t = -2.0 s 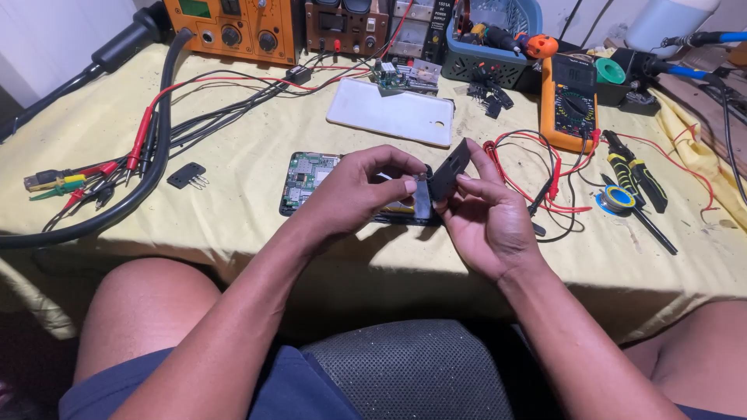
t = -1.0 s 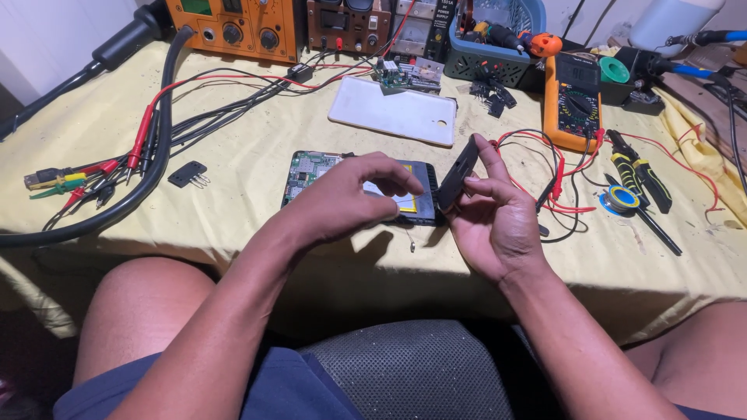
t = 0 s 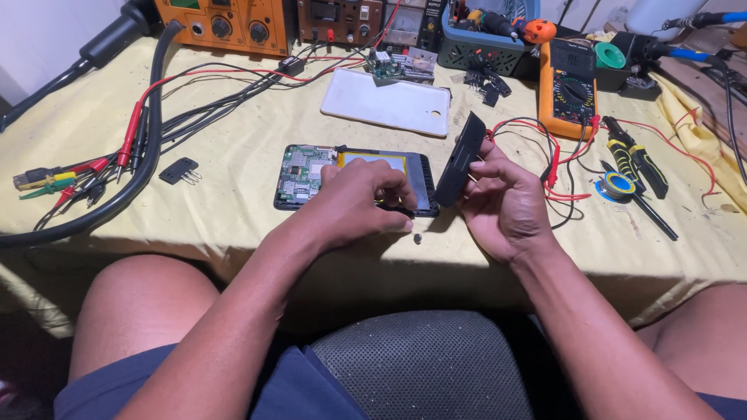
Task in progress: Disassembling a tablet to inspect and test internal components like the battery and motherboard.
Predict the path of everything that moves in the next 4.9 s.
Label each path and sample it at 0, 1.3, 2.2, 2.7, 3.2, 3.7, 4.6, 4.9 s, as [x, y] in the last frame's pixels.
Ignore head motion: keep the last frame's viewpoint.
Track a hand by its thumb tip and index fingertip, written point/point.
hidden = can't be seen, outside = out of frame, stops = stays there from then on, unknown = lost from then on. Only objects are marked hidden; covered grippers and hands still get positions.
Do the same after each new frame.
black plastic cover strip: [460, 160] [373, 114] [376, 118] [377, 119] [378, 120] [389, 130] [397, 229] [384, 220]
tiny dark tablet component: [417, 238] [432, 205] stops
left hand: [405, 226]/[410, 212] [388, 139]/[376, 119] [390, 142]/[380, 122] [393, 143]/[381, 124] [392, 142]/[381, 123] [390, 152]/[383, 134] [400, 184]/[400, 207] [394, 185]/[391, 208]
right hand: [474, 165]/[466, 131] [438, 203]/[434, 197] [448, 209]/[432, 196] [449, 213]/[437, 197] [442, 208]/[436, 198] stops

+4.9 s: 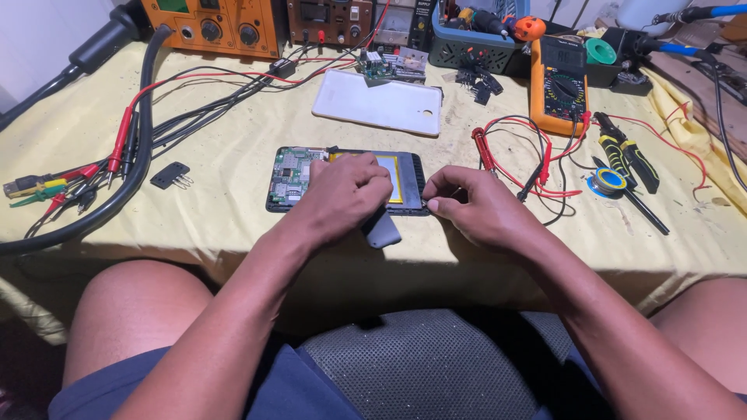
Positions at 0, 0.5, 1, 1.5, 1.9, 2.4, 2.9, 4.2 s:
black plastic cover strip: [373, 219] [390, 240] [402, 238] [391, 238] [384, 239] [348, 171] stops
left hand: [383, 184]/[381, 207] [408, 205]/[405, 211] [408, 195]/[405, 200] [407, 199]/[408, 198] [400, 207]/[405, 199] [338, 142]/[362, 126] [325, 152]/[334, 136] [406, 210]/[410, 209]
right hand: [432, 207]/[428, 200] [435, 208]/[426, 202] [445, 216]/[427, 204] [442, 217]/[427, 210] [446, 216]/[426, 204] [447, 215]/[427, 203] [447, 216]/[426, 203] [445, 210]/[427, 196]

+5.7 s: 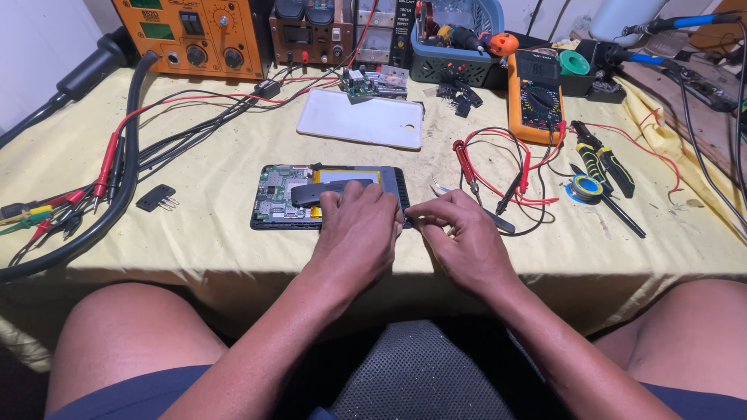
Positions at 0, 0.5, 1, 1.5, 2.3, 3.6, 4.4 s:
left hand: [394, 224]/[391, 226] [395, 225]/[398, 231] [411, 246]/[408, 228] [415, 254]/[410, 218] [413, 255]/[409, 216] stops
right hand: [425, 226]/[407, 212] [425, 228]/[407, 222] [431, 228]/[408, 216] [434, 225]/[412, 210] [434, 226]/[410, 211] [406, 210]/[412, 212] [407, 213]/[423, 209]

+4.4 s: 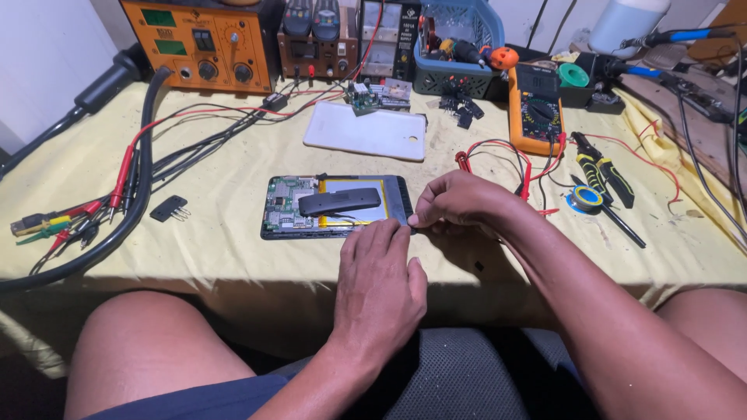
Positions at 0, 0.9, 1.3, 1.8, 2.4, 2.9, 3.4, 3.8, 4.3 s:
black plastic cover strip: [340, 201] [340, 201] [340, 201] [340, 201] [338, 200] [336, 195] [392, 175] [419, 191] [417, 186]
left hand: [411, 262]/[411, 232] [412, 262]/[413, 233] [411, 262]/[412, 235] [339, 199]/[347, 176] [309, 201]/[323, 187] [309, 201]/[318, 178] [375, 196]/[358, 163] [415, 225]/[397, 180] [361, 201]/[369, 183]
right hand: [409, 224]/[425, 220] [416, 219]/[420, 222] [416, 210]/[427, 221] [427, 207]/[422, 217] [427, 209]/[422, 212] [429, 211]/[423, 211] [423, 176]/[421, 171] [430, 180]/[439, 161] [414, 184]/[431, 163]

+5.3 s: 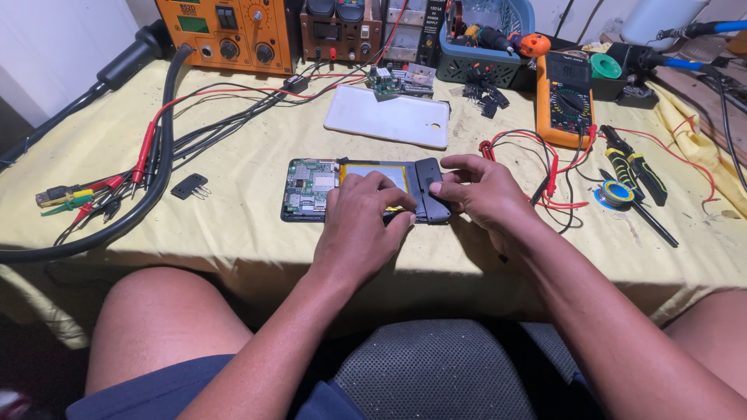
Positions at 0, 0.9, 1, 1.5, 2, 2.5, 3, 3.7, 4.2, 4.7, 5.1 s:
left hand: [408, 216]/[416, 211] [405, 215]/[413, 213] [405, 215]/[411, 212] [405, 215]/[411, 212] [407, 214]/[411, 214] [408, 219]/[408, 222] [404, 211]/[411, 198] [429, 192]/[436, 176] [426, 193]/[435, 178] stops
right hand: [427, 190]/[441, 166] [431, 187]/[438, 172] [431, 188]/[436, 173] [439, 199]/[438, 176] [436, 217]/[433, 189] [435, 216]/[433, 188] [437, 217]/[433, 190] [439, 214]/[437, 189] [434, 219]/[440, 203] stops

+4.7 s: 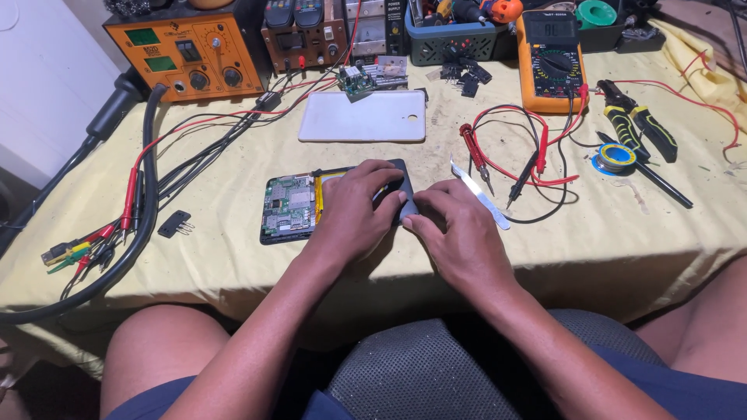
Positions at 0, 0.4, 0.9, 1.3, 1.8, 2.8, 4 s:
left hand: [400, 192]/[405, 174] [402, 195]/[404, 175] [407, 196]/[412, 184] [414, 200]/[413, 184] [412, 198]/[413, 184] [417, 207]/[384, 161] [407, 181]/[401, 148]
right hand: [407, 220]/[412, 201] [407, 220]/[411, 203] [444, 197]/[437, 177] [444, 197]/[436, 178] [442, 200]/[432, 181] [404, 219]/[416, 201] [421, 158]/[420, 149]

